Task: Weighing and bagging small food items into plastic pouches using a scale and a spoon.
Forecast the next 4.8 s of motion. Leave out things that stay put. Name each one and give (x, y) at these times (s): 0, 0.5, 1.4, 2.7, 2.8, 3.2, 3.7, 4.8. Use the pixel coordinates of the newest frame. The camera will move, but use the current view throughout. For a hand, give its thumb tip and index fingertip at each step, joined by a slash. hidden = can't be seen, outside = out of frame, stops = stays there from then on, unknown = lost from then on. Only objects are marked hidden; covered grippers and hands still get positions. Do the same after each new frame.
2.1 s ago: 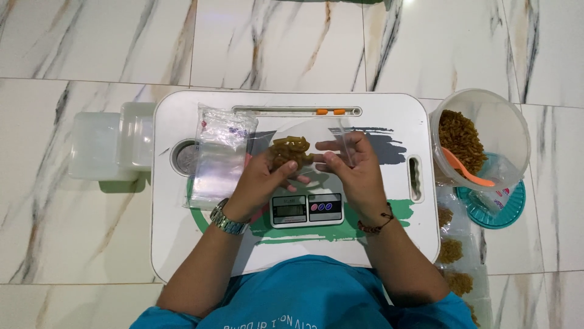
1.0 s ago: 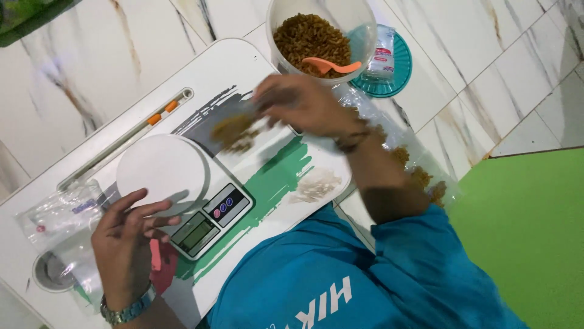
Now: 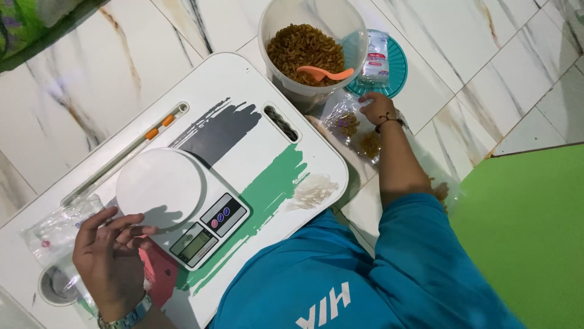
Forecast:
clear plastic pouch: hidden hidden hidden (117, 136) (120, 145) (114, 220) (120, 218) (126, 219)
pack of empty plastic pouches: (62, 239) (62, 239) (112, 221) (72, 238) (78, 247) (83, 258) stops
left hand: (106, 227)/(110, 211) (100, 219)/(57, 214) (164, 214)/(106, 224) (103, 225)/(11, 225) (107, 224)/(19, 225) (152, 221)/(140, 231) (145, 226)/(143, 224) (137, 224)/(159, 229)
right hand: (363, 113)/(361, 104) (397, 58)/(398, 49) (132, 204)/(126, 205) (170, 127)/(172, 119) (172, 134)/(173, 126) (155, 227)/(141, 220) (156, 228)/(146, 214) (146, 221)/(165, 226)

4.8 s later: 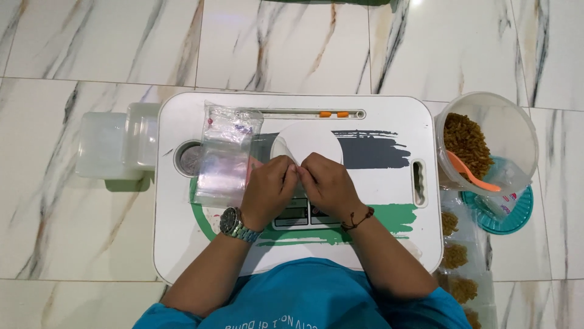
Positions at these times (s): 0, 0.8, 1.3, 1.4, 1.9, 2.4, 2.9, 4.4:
clear plastic pouch: (286, 153) (292, 156) (291, 154) (298, 163) (301, 166) (320, 167) (312, 173) (265, 161)
orange plastic spoon: (468, 174) (468, 174) (468, 174) (468, 174) (468, 174) (468, 174) (468, 174) (462, 132)
left hand: (292, 162)/(293, 177) (292, 166)/(292, 179) (301, 163)/(295, 173) (309, 170)/(302, 159) (313, 181)/(310, 141) (309, 174)/(311, 145) (314, 185)/(316, 151) (261, 159)/(258, 123)
right hand: (300, 165)/(303, 178) (308, 159)/(313, 174) (303, 168)/(294, 168) (309, 167)/(302, 165) (311, 171)/(306, 162) (345, 183)/(345, 153) (315, 186)/(318, 163) (473, 153)/(468, 155)

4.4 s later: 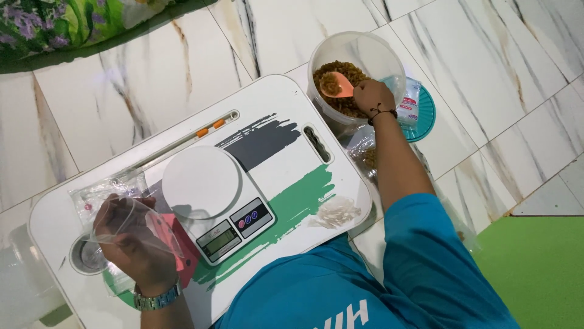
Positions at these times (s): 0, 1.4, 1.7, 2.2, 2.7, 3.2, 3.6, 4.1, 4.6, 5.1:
clear plastic pouch: (141, 232) (141, 233) (140, 228) (157, 235) (158, 244) (151, 246) (150, 245) (143, 243) (157, 231) (177, 184)
orange plastic spoon: (341, 86) (338, 87) (342, 84) (302, 67) (106, 195) (75, 215) (247, 78) (339, 105) (342, 130) (342, 130)
left hand: (121, 241)/(119, 197) (119, 238)/(114, 197) (117, 240)/(121, 195) (102, 228)/(155, 187) (98, 236)/(174, 198) (88, 238)/(165, 200) (90, 238)/(164, 197) (75, 243)/(151, 193) (84, 235)/(139, 173) (183, 213)/(186, 192)
right hand: (360, 98)/(359, 101) (360, 91)/(358, 99) (364, 89)/(362, 93) (339, 67)/(336, 67) (163, 152)/(165, 156) (143, 174)/(124, 171) (286, 93)/(278, 85) (355, 98)/(357, 102) (266, 122)/(261, 118) (199, 207)/(196, 185)

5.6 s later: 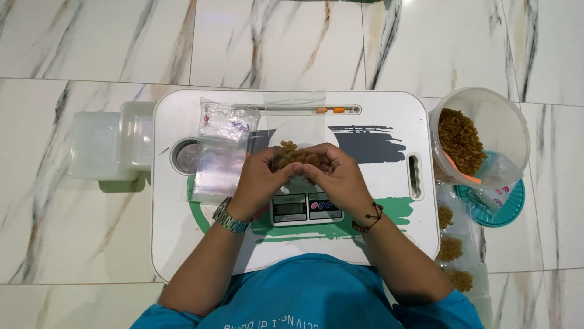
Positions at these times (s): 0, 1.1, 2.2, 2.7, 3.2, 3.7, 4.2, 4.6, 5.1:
clear plastic pouch: (294, 137) (291, 139) (295, 146) (311, 135) (305, 139) (305, 139) (305, 139) (305, 139) (328, 131)
left hand: (303, 166)/(295, 160) (307, 176)/(289, 178) (300, 158)/(299, 164) (271, 142)/(284, 149) (265, 144)/(276, 151) outside/(342, 319) outside/(361, 325) outside/(366, 311) (255, 156)/(282, 162)
right hand: (301, 167)/(301, 152) (309, 166)/(311, 180) (311, 165)/(310, 159) (324, 154)/(322, 148) (322, 154)/(335, 147) (340, 144)/(342, 139) (347, 138)/(349, 135) (343, 130)/(347, 126) (331, 132)/(341, 119)

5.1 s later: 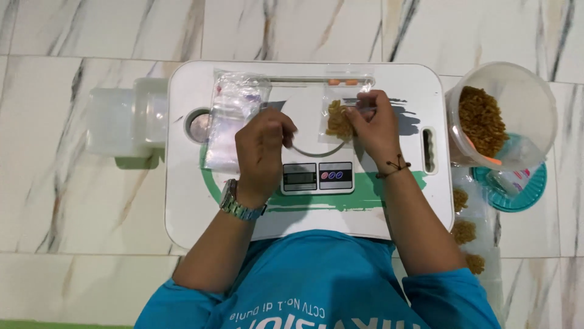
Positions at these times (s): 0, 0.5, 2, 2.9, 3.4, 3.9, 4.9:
clear plastic pouch: (345, 108) (330, 144) outside hidden hidden hidden hidden
pack of empty plastic pouches: (235, 121) (235, 121) (235, 121) (235, 121) (235, 121) (243, 114) (286, 128)
left hand: (271, 122)/(298, 132) (328, 146)/(330, 146) (273, 115)/(276, 120) (266, 116)/(268, 117) (262, 114)/(251, 94) (264, 131)/(229, 91) (295, 144)/(293, 115)
right hand: (348, 110)/(359, 98) (351, 136)/(355, 121) outside (480, 204)/(502, 194) (537, 191)/(556, 196) (378, 120)/(381, 103) (312, 128)/(309, 127)

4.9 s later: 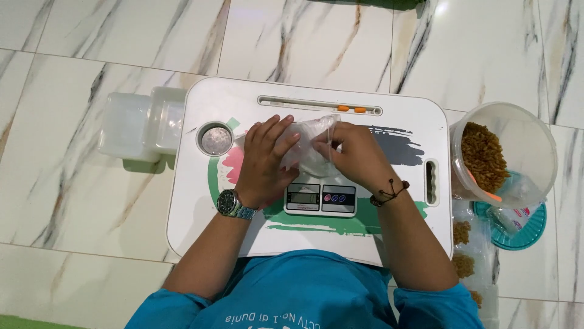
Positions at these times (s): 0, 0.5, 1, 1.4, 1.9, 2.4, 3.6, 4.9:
clear plastic pouch: hidden hidden (369, 108) (341, 122) (297, 148) (295, 146) (304, 145) (300, 151)
pack of empty plastic pouches: (294, 146) (296, 143) (252, 123) (243, 143) stops
left hand: (301, 161)/(302, 134) (304, 162)/(298, 129) (266, 146)/(246, 102) (282, 140)/(261, 109) (309, 177)/(298, 168) (306, 176)/(295, 166) (297, 168)/(298, 176) (305, 171)/(300, 175)
right hand: (319, 148)/(317, 146) (326, 144)/(326, 145) (399, 114)/(398, 106) (375, 131)/(379, 117) (309, 173)/(302, 159) (305, 174)/(296, 155) (301, 167)/(299, 160) (307, 163)/(302, 160)

